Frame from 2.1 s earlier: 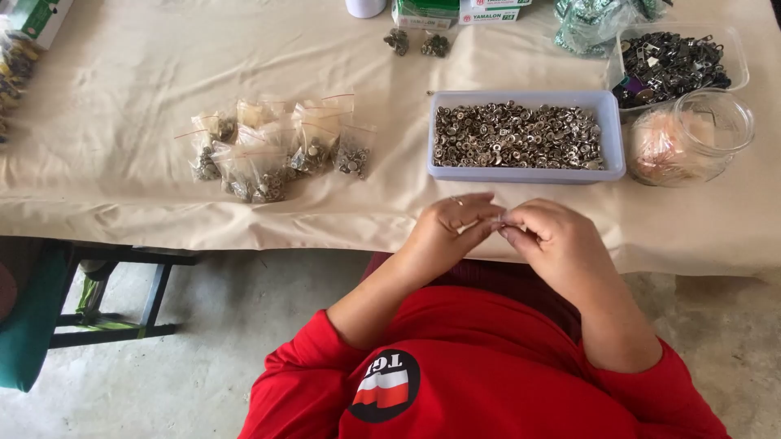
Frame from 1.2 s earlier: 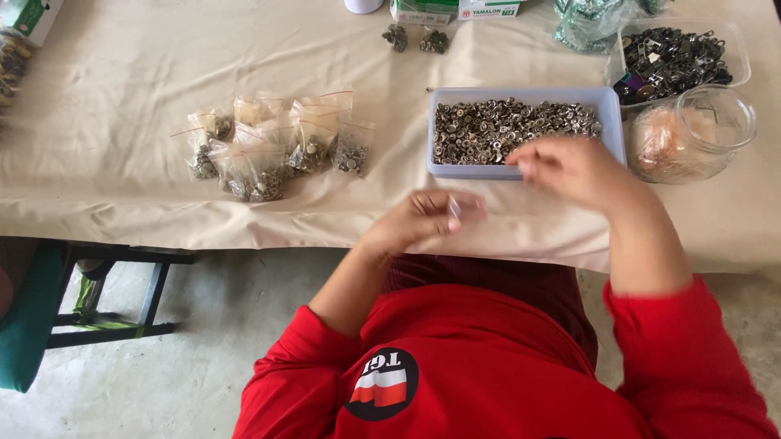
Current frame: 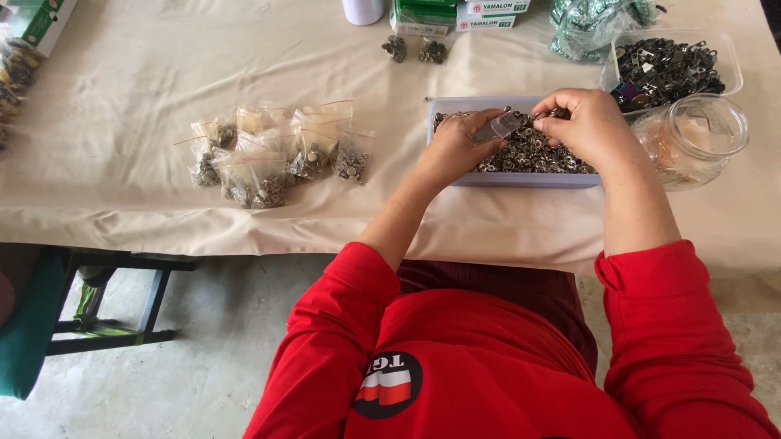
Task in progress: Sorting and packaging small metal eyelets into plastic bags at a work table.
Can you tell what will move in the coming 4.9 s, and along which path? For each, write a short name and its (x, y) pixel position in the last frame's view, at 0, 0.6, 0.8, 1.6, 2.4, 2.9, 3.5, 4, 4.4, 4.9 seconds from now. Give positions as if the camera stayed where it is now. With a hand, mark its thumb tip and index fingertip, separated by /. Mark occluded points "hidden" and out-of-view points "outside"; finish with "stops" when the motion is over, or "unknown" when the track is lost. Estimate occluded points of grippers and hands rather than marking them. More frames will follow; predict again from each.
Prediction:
right hand: (542, 129)/(537, 117) (531, 125)/(525, 115) (528, 122)/(521, 113) (534, 126)/(526, 118) (530, 126)/(520, 120) (532, 128)/(521, 119) (524, 129)/(516, 122) (523, 125)/(513, 119) (522, 119)/(506, 118) (505, 170)/(513, 153)

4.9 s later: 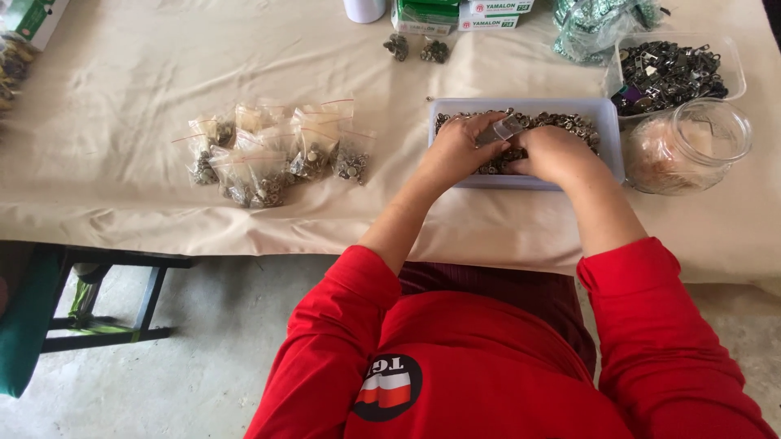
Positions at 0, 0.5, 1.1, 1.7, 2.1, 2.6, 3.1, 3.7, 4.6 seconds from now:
right hand: (507, 171)/(515, 154) (534, 148)/(534, 136) (533, 125)/(529, 115) (528, 126)/(524, 114) (533, 124)/(528, 114) (530, 132)/(524, 127) (528, 122)/(521, 117) (522, 122)/(512, 114) (536, 164)/(537, 144)

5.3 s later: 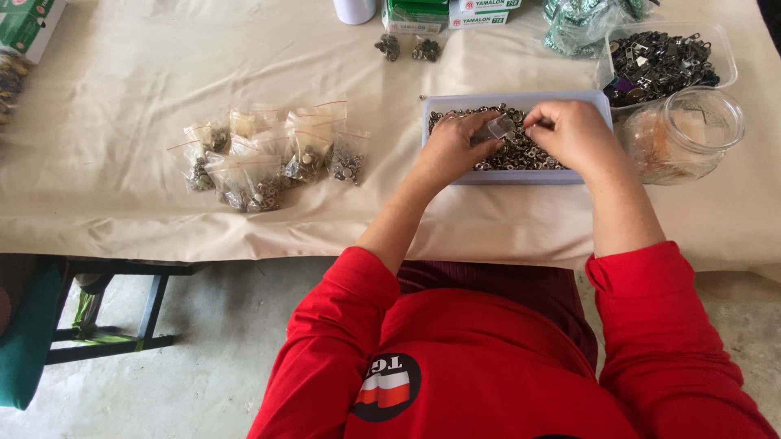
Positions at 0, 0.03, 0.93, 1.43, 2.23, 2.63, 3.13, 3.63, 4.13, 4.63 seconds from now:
right hand: (534, 132)/(527, 129) (534, 128)/(527, 125) (510, 115)/(505, 110) (512, 110)/(510, 103) (531, 140)/(526, 134) (526, 116)/(524, 111) (523, 124)/(520, 116) (526, 115)/(520, 108) (520, 116)/(514, 108) (517, 118)/(510, 112)

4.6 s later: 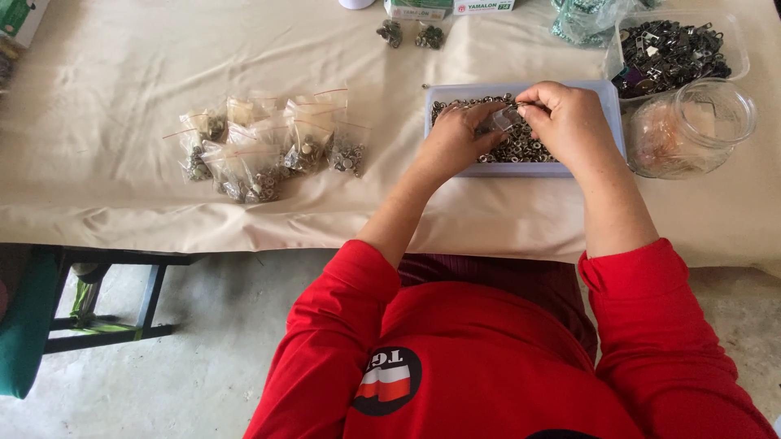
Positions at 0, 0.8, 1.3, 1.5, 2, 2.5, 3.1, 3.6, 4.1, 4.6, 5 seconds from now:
right hand: (525, 109)/(517, 103) (525, 110)/(519, 102) (531, 106)/(523, 100) (528, 109)/(519, 104) (526, 111)/(520, 105) (530, 113)/(522, 106) (544, 150)/(544, 134) (539, 132)/(535, 128) (530, 111)/(528, 107) (524, 112)/(522, 111) (527, 108)/(521, 111)

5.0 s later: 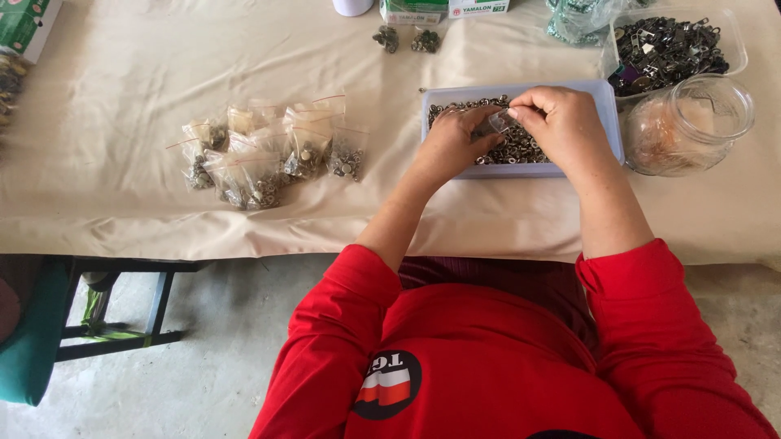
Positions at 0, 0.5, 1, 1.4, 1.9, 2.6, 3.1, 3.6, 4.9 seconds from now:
small clear zip bag: (495, 122) (496, 123) (497, 123) (496, 124) (496, 124) (497, 123) (495, 123) (494, 124) (477, 188)
left hand: (498, 140)/(501, 110) (497, 138)/(502, 111) (500, 140)/(500, 112) (499, 141)/(500, 111) (498, 141)/(500, 111) (498, 138)/(500, 110) (497, 139)/(498, 110) (497, 140)/(499, 110) (486, 189)/(496, 159)
right hand: (520, 108)/(515, 111) (542, 114)/(540, 96) (538, 131)/(534, 127) (530, 107)/(528, 103) (523, 106)/(519, 105) (517, 108)/(514, 105) (533, 152)/(533, 133) (539, 117)/(534, 115) (493, 183)/(501, 176)

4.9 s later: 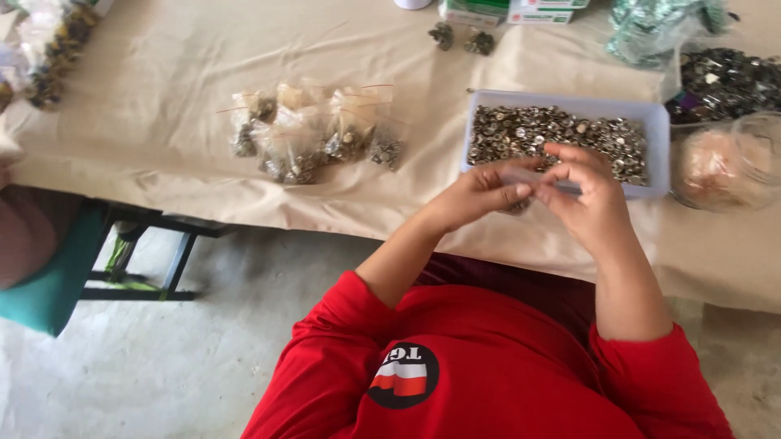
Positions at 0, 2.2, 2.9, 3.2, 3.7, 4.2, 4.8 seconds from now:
small clear zip bag: (520, 190) (327, 160) stops
stack of empty clear zip bags: hidden hidden hidden (590, 148) (558, 200) outside outside
left hand: (529, 193)/(543, 164) (488, 195)/(493, 143) (503, 214)/(517, 167) (531, 214)/(530, 162) (548, 225)/(559, 172) (498, 173)/(517, 165) (502, 176)/(509, 173)
right hand: (534, 189)/(544, 183) (744, 145)/(754, 122) unknown

